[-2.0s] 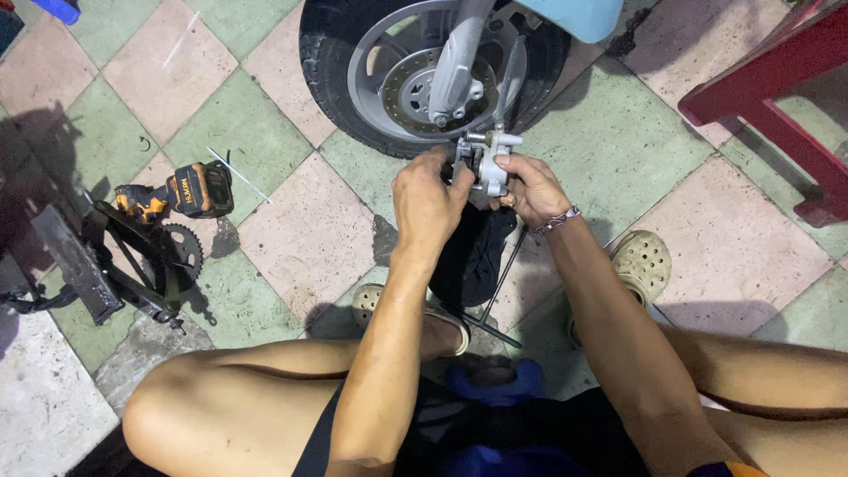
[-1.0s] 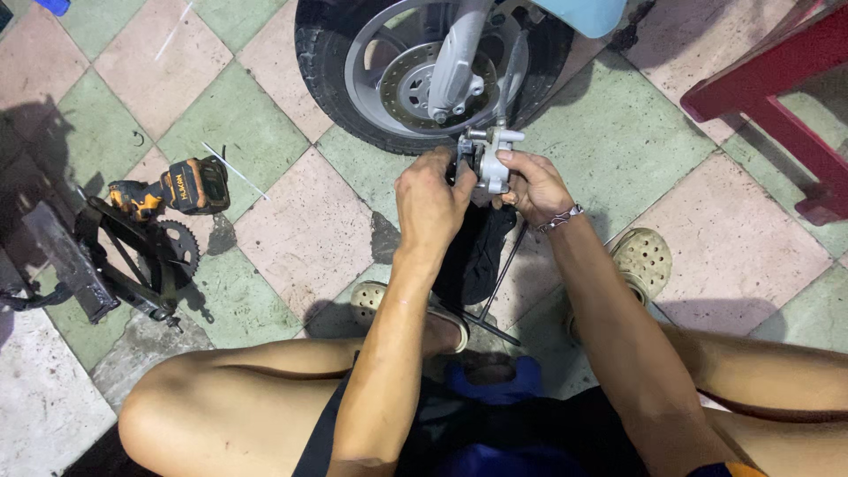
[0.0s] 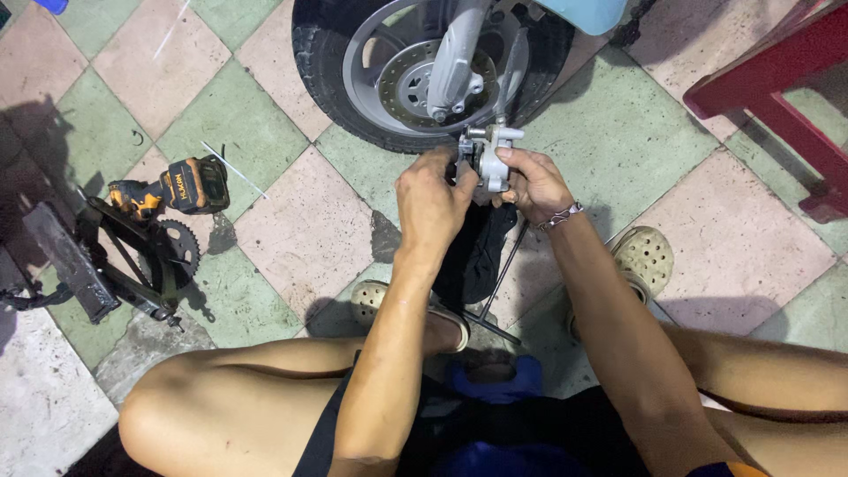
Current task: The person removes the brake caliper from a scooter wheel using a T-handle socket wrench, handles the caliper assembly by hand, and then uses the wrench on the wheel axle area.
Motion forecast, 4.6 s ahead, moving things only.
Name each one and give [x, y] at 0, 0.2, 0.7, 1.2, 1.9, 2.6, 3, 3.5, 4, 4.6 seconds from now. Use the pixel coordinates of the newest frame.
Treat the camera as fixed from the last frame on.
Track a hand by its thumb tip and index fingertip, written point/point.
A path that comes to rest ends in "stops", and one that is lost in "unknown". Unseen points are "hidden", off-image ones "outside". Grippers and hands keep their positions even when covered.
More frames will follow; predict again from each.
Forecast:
left hand: [465, 165]/[453, 153] [462, 166]/[452, 160] [459, 163]/[448, 162] [458, 164]/[444, 154] [460, 163]/[445, 153] [461, 159]/[451, 161] [468, 163]/[464, 159] [508, 177]/[472, 144] [503, 172]/[474, 147] [484, 162]/[477, 156]
right hand: [506, 151]/[490, 163] [504, 151]/[489, 163] [498, 153]/[487, 165] [499, 153]/[488, 166] [500, 151]/[489, 164] [502, 150]/[488, 165] [521, 143]/[495, 144] [514, 150]/[496, 150] stops

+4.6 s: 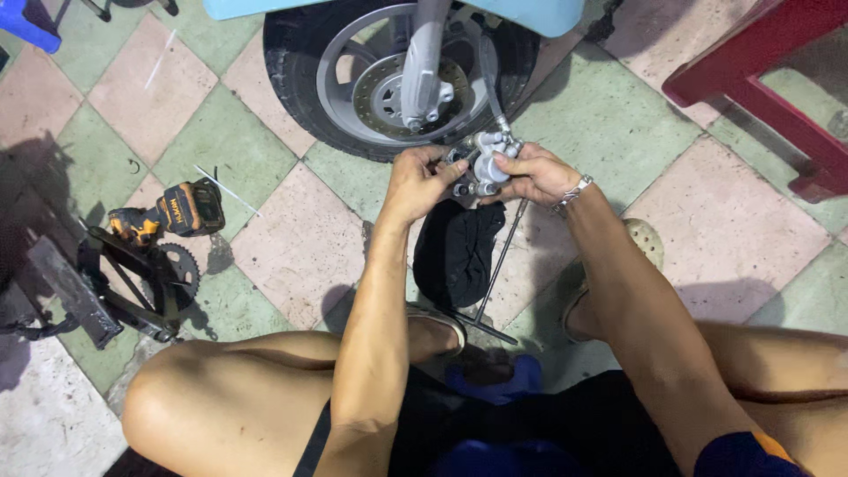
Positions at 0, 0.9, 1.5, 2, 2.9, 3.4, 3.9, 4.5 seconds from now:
silver brake caliper: [485, 163] [492, 144] [488, 148] [482, 146] [486, 161] [488, 157] [486, 154] [491, 127]
left hand: [465, 166]/[460, 161] [487, 180]/[448, 120] [483, 186]/[445, 125] [482, 184]/[447, 128] [491, 182]/[458, 153] [494, 178]/[458, 144] [495, 175]/[460, 145] [496, 151]/[460, 123]
right hand: [498, 157]/[481, 156] [526, 116]/[462, 140] [522, 119]/[471, 147] [515, 121]/[467, 151] [501, 157]/[483, 160] [493, 157]/[490, 157] [493, 158]/[490, 151] [490, 132]/[499, 126]

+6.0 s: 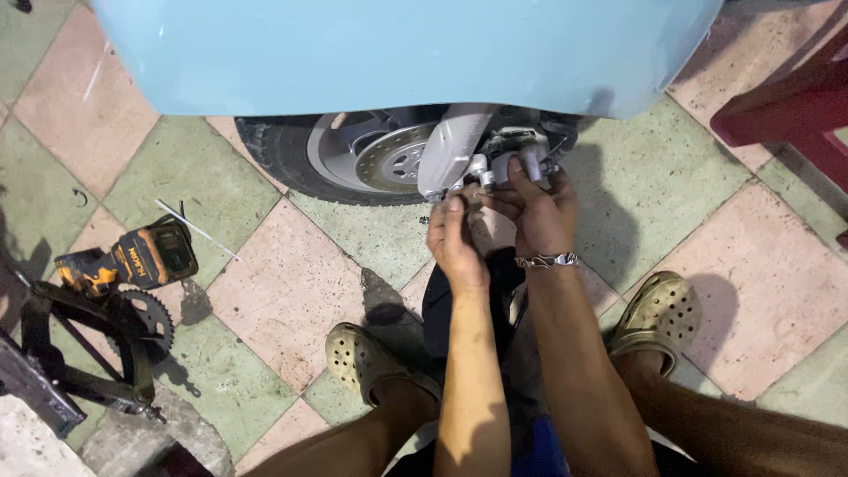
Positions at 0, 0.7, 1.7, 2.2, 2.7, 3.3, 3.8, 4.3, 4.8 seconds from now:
silver brake caliper: [514, 159] [520, 157] [519, 160] [562, 133] [554, 143] [561, 159] [521, 164] [520, 179] [520, 179]
steel mounting bolt: [425, 220] [425, 220] [425, 220] [425, 220] [425, 220] [425, 220] [425, 220] [429, 232] [449, 228]
left hand: [459, 202]/[463, 194] [433, 199]/[383, 185] [426, 199]/[406, 182] [554, 119]/[568, 121] [554, 140]/[557, 136] [556, 136]/[547, 119] [386, 200]/[387, 203] [430, 237]/[425, 224] [445, 234]/[446, 232]
right hand: [515, 164]/[528, 158] [520, 163]/[513, 170] [512, 166]/[525, 158] [521, 166]/[511, 159] [514, 174]/[513, 158] [504, 182]/[528, 155] [506, 173]/[514, 159] [513, 255]/[525, 226] [514, 312]/[528, 310]

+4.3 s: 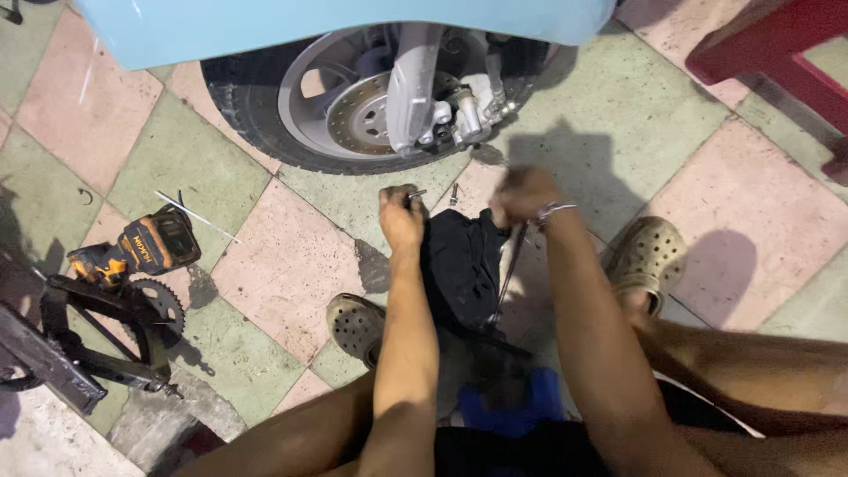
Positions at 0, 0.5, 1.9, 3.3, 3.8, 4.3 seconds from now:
silver brake caliper: [470, 114] [470, 114] [470, 114] [483, 91] stops
T-handle socket wrench: [509, 272] [523, 261] [476, 234] [492, 259] stops
steel mounting bolt: [415, 195] [433, 194] hidden [466, 115] [472, 105] [474, 107]
left hand: [417, 200]/[410, 187] [430, 194]/[432, 193] [481, 222]/[474, 220] [452, 127]/[441, 123] [454, 105]/[445, 110] [468, 103]/[455, 127]
right hand: [494, 204]/[506, 176] [509, 268]/[525, 266] [483, 144]/[512, 119] [478, 62]/[470, 83] [475, 62]/[475, 81] [477, 65]/[487, 88]

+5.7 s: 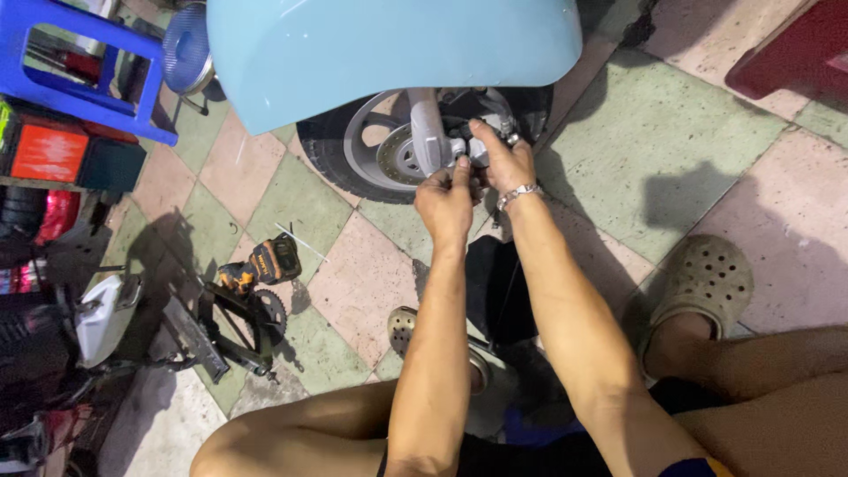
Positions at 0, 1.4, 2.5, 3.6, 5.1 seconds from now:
left hand: [464, 159]/[471, 174] [464, 152]/[472, 165] [469, 157]/[457, 169] [456, 151]/[467, 165] [486, 206]/[473, 209]
right hand: [473, 124]/[488, 144] [477, 130]/[486, 142] [475, 132]/[496, 145] [472, 130]/[480, 140] [496, 135]/[500, 145]

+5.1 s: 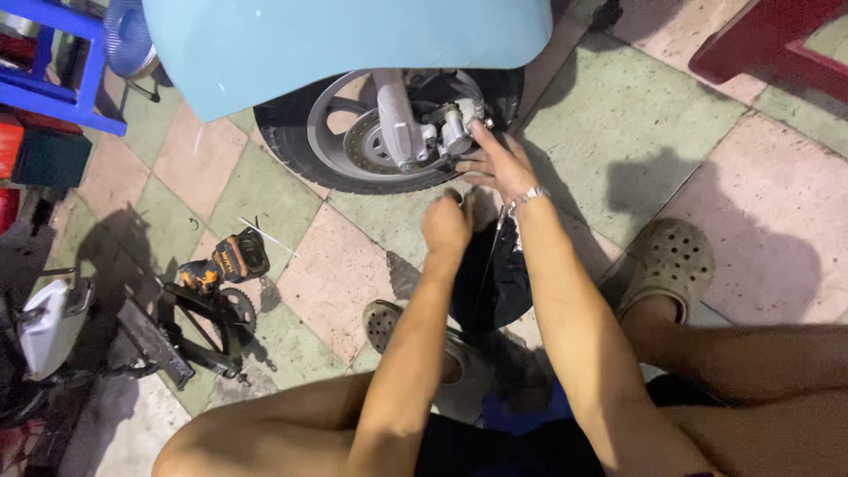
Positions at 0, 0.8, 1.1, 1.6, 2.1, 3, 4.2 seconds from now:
steel mounting bolt: hidden [431, 197] [427, 187] [422, 189] [425, 190] [478, 240] hidden
left hand: [469, 196]/[455, 199] [438, 209]/[438, 210] [432, 202]/[433, 203] [427, 205]/[427, 206] [431, 206]/[429, 209] [476, 247]/[474, 252] [436, 138]/[459, 147]
right hand: [476, 123]/[482, 133] [466, 122]/[449, 131] [462, 122]/[442, 130] [466, 104]/[456, 121] [461, 108]/[460, 125] [469, 109]/[471, 125] [458, 126]/[492, 135]

